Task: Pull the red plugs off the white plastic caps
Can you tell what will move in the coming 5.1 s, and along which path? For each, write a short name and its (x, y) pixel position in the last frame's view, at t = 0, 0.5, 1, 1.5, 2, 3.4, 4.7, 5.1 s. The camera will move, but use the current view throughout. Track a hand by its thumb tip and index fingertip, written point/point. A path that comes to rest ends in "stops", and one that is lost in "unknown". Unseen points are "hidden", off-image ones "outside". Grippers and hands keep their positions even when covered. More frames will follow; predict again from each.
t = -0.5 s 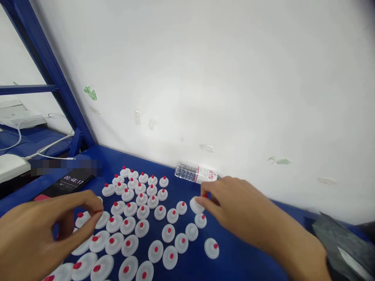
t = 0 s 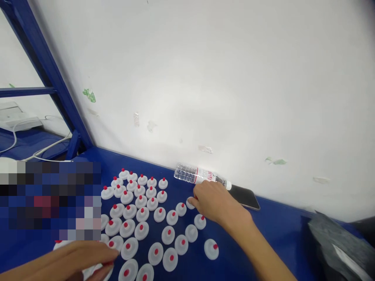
right hand: (194, 195)/(201, 202) (218, 183)/(221, 191) (230, 189)/(229, 195) (231, 192)/(224, 191) (229, 193)/(224, 192) (263, 173)/(267, 187) (251, 231)/(247, 247) (255, 243)/(251, 256)

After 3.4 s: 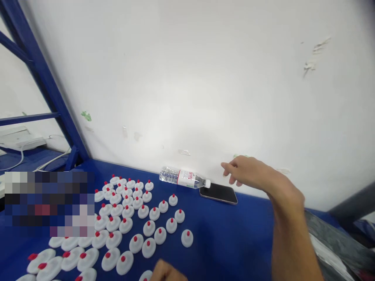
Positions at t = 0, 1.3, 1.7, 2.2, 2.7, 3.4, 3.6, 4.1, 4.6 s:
right hand: (223, 166)/(228, 179) (220, 219)/(220, 236) (223, 229)/(223, 243) (229, 231)/(226, 239) (216, 226)/(223, 206) (211, 227)/(227, 205) (210, 227)/(229, 205) (212, 226)/(226, 206) (227, 229)/(227, 218)

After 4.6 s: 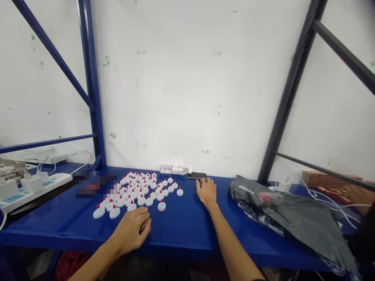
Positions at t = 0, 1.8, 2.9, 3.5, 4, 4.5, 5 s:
white plastic nozzle cap: (180, 192) (180, 192) (180, 192) hidden hidden (187, 191) (198, 203)
white plastic nozzle cap: (175, 185) (175, 185) (175, 185) (175, 185) (177, 185) (185, 182) (189, 188)
white plastic nozzle cap: (162, 206) (162, 206) (162, 206) (162, 206) (171, 198) (179, 191) (180, 191)
right hand: (199, 180)/(200, 181) (185, 183)/(194, 191) (186, 184)/(191, 194) (174, 185)/(172, 176) (177, 183)/(177, 186) (185, 176)/(188, 183) (191, 174)/(192, 183)

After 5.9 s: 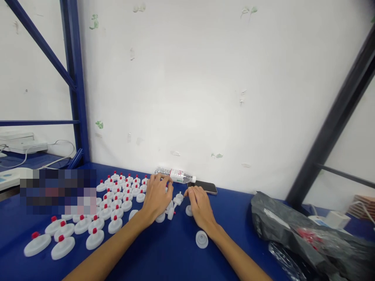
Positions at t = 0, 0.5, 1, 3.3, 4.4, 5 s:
handful of white caps: hidden hidden hidden (93, 228) (122, 212) (166, 182)
left hand: (170, 184)/(173, 185) (173, 185)/(168, 183) (176, 178)/(172, 180) (105, 216)/(106, 204) (134, 190)/(122, 205) (172, 166)/(167, 171)
right hand: (192, 190)/(186, 200) (190, 190)/(185, 201) (189, 191)/(185, 202) (187, 193)/(184, 204) (187, 194)/(183, 205) (194, 184)/(188, 184)

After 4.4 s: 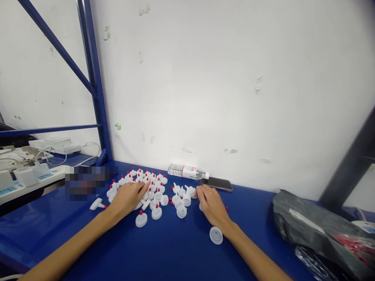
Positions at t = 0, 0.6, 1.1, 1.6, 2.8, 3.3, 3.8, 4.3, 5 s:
handful of white caps: (139, 203) (178, 177) (210, 187) (210, 189) hidden hidden hidden hidden hidden
handful of white caps: hidden hidden hidden hidden (155, 213) (175, 207) (209, 185) (206, 189) (204, 187)
left hand: (149, 184)/(140, 198) (183, 162)/(179, 166) (214, 167)/(211, 167) (212, 167)/(210, 167) (160, 206)/(155, 205) (177, 200)/(172, 211) (212, 178)/(207, 180) (205, 181)/(200, 182) (203, 183)/(199, 182)
right hand: (198, 189)/(196, 199) (205, 179)/(200, 179) (214, 173)/(212, 173) (218, 179)/(215, 181) (217, 178)/(212, 183) (217, 177)/(211, 183) (212, 175)/(205, 173) (212, 180)/(211, 186) (204, 191)/(204, 188)

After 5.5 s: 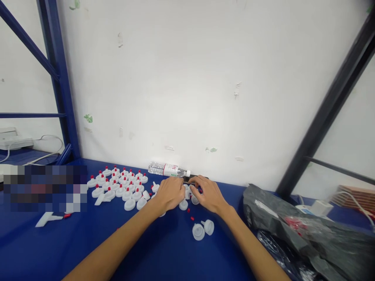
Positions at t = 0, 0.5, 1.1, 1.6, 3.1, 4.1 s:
left hand: (186, 188)/(182, 187) (186, 187)/(185, 187) (136, 171)/(135, 164) unknown

